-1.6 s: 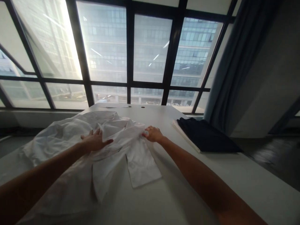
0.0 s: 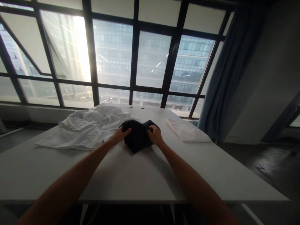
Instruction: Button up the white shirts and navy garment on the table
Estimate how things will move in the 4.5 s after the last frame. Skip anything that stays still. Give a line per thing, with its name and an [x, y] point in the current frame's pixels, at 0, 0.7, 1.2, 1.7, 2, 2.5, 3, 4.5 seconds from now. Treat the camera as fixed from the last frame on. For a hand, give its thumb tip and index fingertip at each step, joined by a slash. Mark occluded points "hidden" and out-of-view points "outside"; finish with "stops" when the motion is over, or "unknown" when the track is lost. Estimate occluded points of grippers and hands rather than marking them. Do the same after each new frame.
navy shirt: [138, 136] [136, 154] [136, 156] [127, 155] [130, 155] [130, 160] [130, 161] [130, 157]
left hand: [132, 129]/[130, 129] [129, 139]/[127, 130] [119, 136]/[121, 136] [93, 124]/[94, 128] [118, 126]/[119, 126] [133, 140]/[131, 142] [134, 134]/[136, 137] [125, 128]/[125, 125]
right hand: [147, 129]/[147, 130] [148, 134]/[149, 127] [153, 131]/[157, 137] [161, 130]/[162, 134] [160, 129]/[157, 126] [149, 139]/[149, 137] [144, 132]/[146, 137] [153, 133]/[151, 132]

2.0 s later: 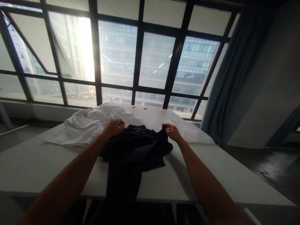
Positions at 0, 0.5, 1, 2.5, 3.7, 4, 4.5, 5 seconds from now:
navy shirt: [134, 153] [134, 158] [134, 159] [135, 155] [134, 160] stops
left hand: [123, 124]/[123, 125] [137, 139]/[135, 141] [138, 133]/[140, 136] [129, 126]/[129, 124] [140, 145]/[140, 146] [141, 140]/[139, 142] [141, 139]/[141, 139] [140, 139]/[142, 139]
right hand: [164, 129]/[161, 126] [152, 138]/[152, 136] [147, 131]/[149, 137] [156, 133]/[155, 132] [142, 141]/[145, 141] [145, 137]/[144, 138] [144, 136]/[147, 140] [144, 139]/[145, 140]

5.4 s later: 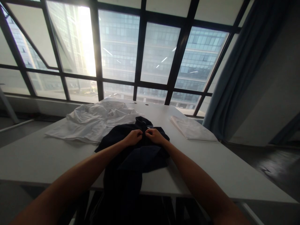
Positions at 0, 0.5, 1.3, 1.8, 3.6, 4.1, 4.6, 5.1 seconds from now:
navy shirt: [134, 155] [134, 155] [133, 155] [134, 157] [138, 153] [140, 155] [139, 155] [133, 156]
left hand: [141, 136]/[143, 137] [144, 137]/[142, 136] [144, 136]/[142, 136] [143, 139]/[141, 140] [139, 125]/[140, 129] [143, 133]/[139, 132] [141, 131]/[140, 130] [143, 132]/[144, 134]

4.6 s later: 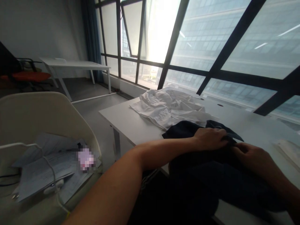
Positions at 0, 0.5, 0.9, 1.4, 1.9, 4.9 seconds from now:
navy shirt: [211, 167] [201, 163] [198, 164] stops
left hand: [229, 141]/[223, 137] [229, 143]/[229, 146] [225, 147]/[223, 149] [226, 149]/[221, 150] [219, 151]/[216, 151] [228, 137]/[211, 138]

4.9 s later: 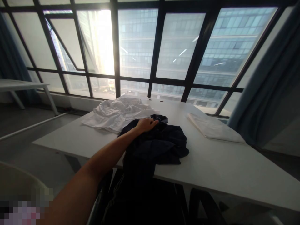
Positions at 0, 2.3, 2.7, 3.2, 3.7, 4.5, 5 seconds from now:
navy shirt: [150, 147] [112, 118] stops
pinkish white shirt: [214, 128] [214, 111] [163, 135] [168, 136] [163, 153] [153, 152] [159, 150]
left hand: [158, 122]/[152, 126] [156, 117]/[155, 121] [159, 131]/[156, 123] [159, 131]/[156, 128] [162, 141]/[167, 133] [152, 124]/[150, 124] [140, 109]/[138, 113]

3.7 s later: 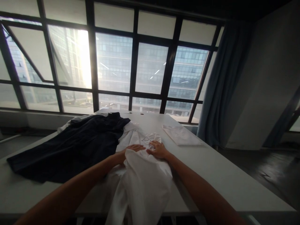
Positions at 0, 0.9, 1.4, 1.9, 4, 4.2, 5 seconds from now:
pinkish white shirt: [143, 175] [130, 178] [137, 174] [139, 171] [139, 154] [140, 160] [138, 172]
left hand: [139, 162]/[144, 151] [128, 143]/[125, 143] [113, 128]/[112, 132] [111, 126]/[112, 126] unknown
right hand: [147, 150]/[149, 143] [149, 148]/[145, 143] [167, 134]/[169, 138] [166, 136]/[164, 132] [146, 124]/[149, 120] [142, 135]/[143, 135] [141, 155]/[145, 155]

